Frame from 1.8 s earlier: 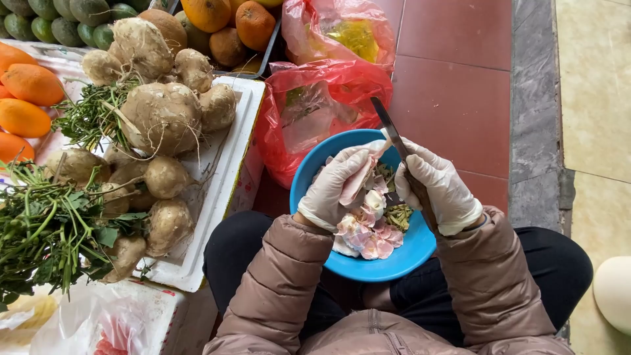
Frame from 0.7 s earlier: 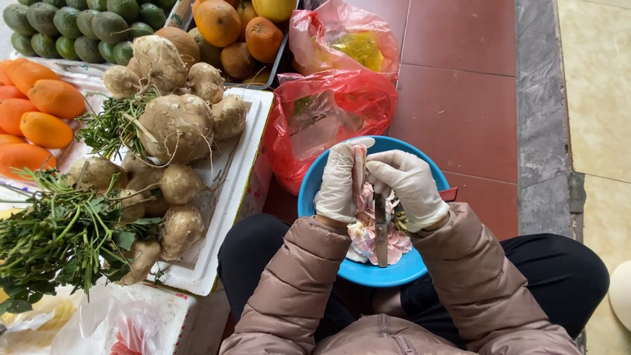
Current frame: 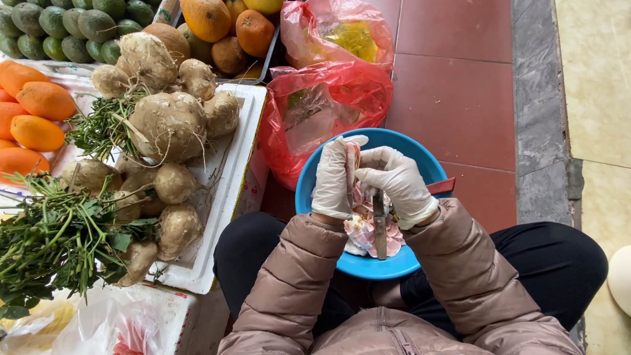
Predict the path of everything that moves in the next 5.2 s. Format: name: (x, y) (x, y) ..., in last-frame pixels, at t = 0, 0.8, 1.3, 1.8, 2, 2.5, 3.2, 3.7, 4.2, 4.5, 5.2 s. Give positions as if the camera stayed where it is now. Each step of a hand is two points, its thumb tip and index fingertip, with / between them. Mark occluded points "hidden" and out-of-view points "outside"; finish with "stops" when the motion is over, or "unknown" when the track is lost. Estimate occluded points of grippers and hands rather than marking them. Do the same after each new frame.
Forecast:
pink pomelo segment: (352, 168) (353, 169) (345, 168) (361, 170) (362, 171) (363, 170) (367, 171) (361, 173) (359, 173) (360, 176) (371, 163)
left hand: (346, 144)/(350, 141) (339, 147)/(342, 141) (329, 145)/(347, 142) (339, 131)/(352, 130) (340, 132)/(351, 134) (346, 137)/(354, 144) (358, 144)/(363, 154) (356, 139)/(361, 161) (357, 137)/(355, 160) (358, 144)/(360, 157) (380, 161)/(380, 149)
right hand: (356, 173)/(356, 160) (354, 176)/(355, 172) (352, 179)/(351, 171) (374, 166)/(365, 161) (374, 165)/(368, 164) (374, 162)/(370, 159) (375, 160)/(371, 150) (376, 163)/(374, 158) (375, 163)/(375, 159) (375, 168)/(373, 168) (382, 159)/(384, 166)

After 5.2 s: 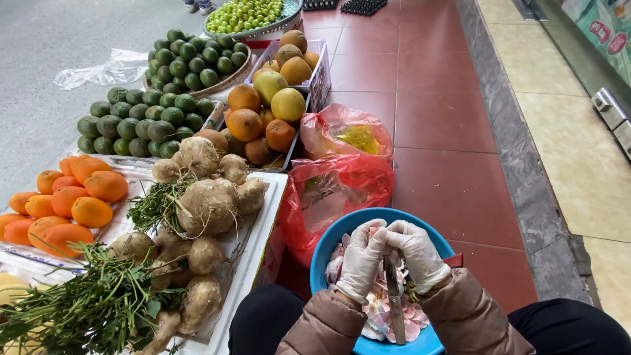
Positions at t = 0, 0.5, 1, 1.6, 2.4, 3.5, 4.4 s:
pink pomelo segment: (376, 238) (365, 238) (352, 234) (353, 244) (357, 250) (376, 232) (374, 227)
left hand: (383, 236)/(383, 225) (350, 222)/(362, 214) (333, 221)/(340, 212) (331, 221)/(343, 219) (353, 227)/(364, 229) (368, 232)/(362, 223) (371, 236)/(364, 216)
right hand: (385, 234)/(387, 241) (381, 238)/(384, 244) (358, 247)/(363, 247) (371, 251)/(372, 250) (387, 234)/(391, 229) (383, 232)/(384, 210) (385, 225)/(385, 217)

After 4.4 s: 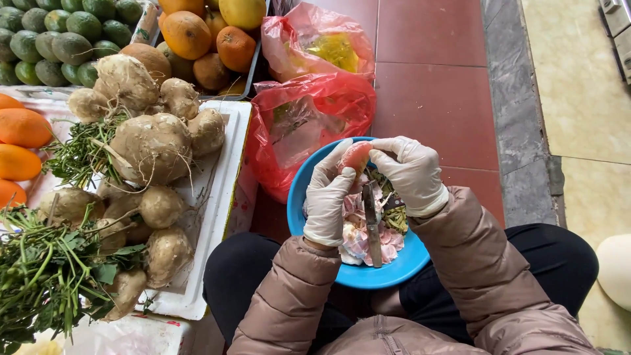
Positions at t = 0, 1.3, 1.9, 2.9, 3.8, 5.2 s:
pink pomelo segment: (356, 157) (358, 161) (358, 163) (356, 175) (350, 177) (345, 183)
left hand: (354, 167)/(345, 144) (359, 167)/(347, 144) (346, 164)/(348, 146) (378, 180)/(360, 149) (349, 166)/(359, 158) (333, 158)/(338, 161)
right hand: (369, 153)/(369, 144) (375, 155)/(373, 148) (381, 163)/(374, 160) (376, 173)/(368, 171) (363, 175)/(362, 173) (345, 189)/(348, 185)

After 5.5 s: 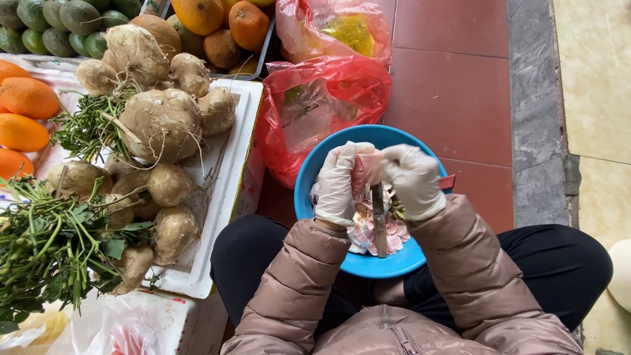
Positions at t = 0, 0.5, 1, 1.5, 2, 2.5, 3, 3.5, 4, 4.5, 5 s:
pink pomelo segment: (358, 174) (339, 156) (373, 161) (371, 162) (376, 165) (372, 163) stops
left hand: (349, 145)/(356, 151) (318, 128)/(336, 123) (358, 139)/(351, 141) (363, 144)/(365, 140) (368, 148)/(371, 143) (365, 146)/(372, 141) (360, 146)/(364, 142) stops
right hand: (377, 161)/(377, 158) (384, 230)/(390, 212) (371, 167)/(375, 153) (377, 165)/(379, 157) (383, 161)/(384, 157) (375, 166)/(377, 159) (376, 171)/(377, 160) (380, 169)/(378, 161) (384, 173)/(384, 171) (373, 177)/(374, 169) (371, 175)/(374, 166)

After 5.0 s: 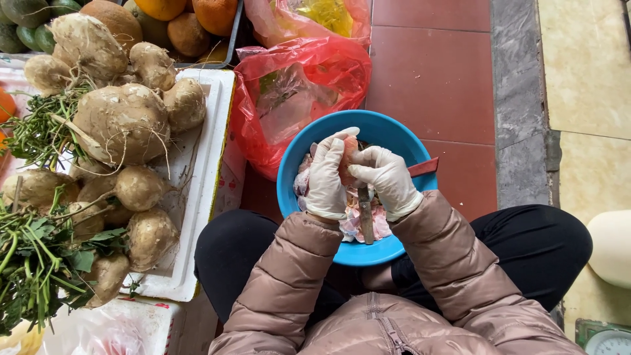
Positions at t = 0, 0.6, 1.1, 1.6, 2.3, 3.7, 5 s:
left hand: (335, 140)/(339, 133) (327, 134)/(340, 126) (335, 139)/(341, 132) (337, 141)/(343, 133) (344, 145)/(352, 136) (327, 135)/(335, 127) (326, 133)/(336, 119)
right hand: (350, 169)/(353, 159) (352, 172)/(355, 164) (344, 178)/(351, 168) (349, 182)/(351, 172) (351, 178)/(353, 166) (345, 178)/(348, 174) (343, 164)/(345, 151)

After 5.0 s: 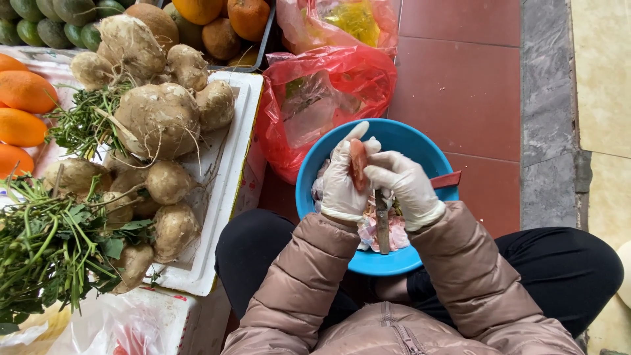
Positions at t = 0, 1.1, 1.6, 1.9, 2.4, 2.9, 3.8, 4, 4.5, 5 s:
dark-bladed knife with wooden handle: (382, 214) (382, 214) (384, 215) (386, 217) (403, 193) (445, 6) (315, 195) (315, 191) (310, 164) (317, 158)
pink pomelo segment: (358, 164) (339, 159) (335, 158) (334, 159) (321, 138) (288, 98) (286, 101) (288, 102) (289, 94) (300, 101)
left hand: (350, 140)/(360, 126) (313, 135)/(335, 126) (307, 132)/(341, 122) (306, 133)/(339, 122) (290, 113)/(323, 104) (252, 60)/(294, 54) (250, 68)/(286, 63) (253, 67)/(288, 63) (276, 73)/(308, 75) (295, 78)/(324, 83)
right hand: (365, 171)/(367, 158) (412, 202)/(420, 182) (379, 228)/(381, 194) (390, 226)/(392, 191) (403, 181)/(410, 164) (454, 27)/(440, 15) (370, 155)/(371, 93) (367, 157)/(366, 104) (349, 167)/(350, 112) (329, 169)/(330, 110)

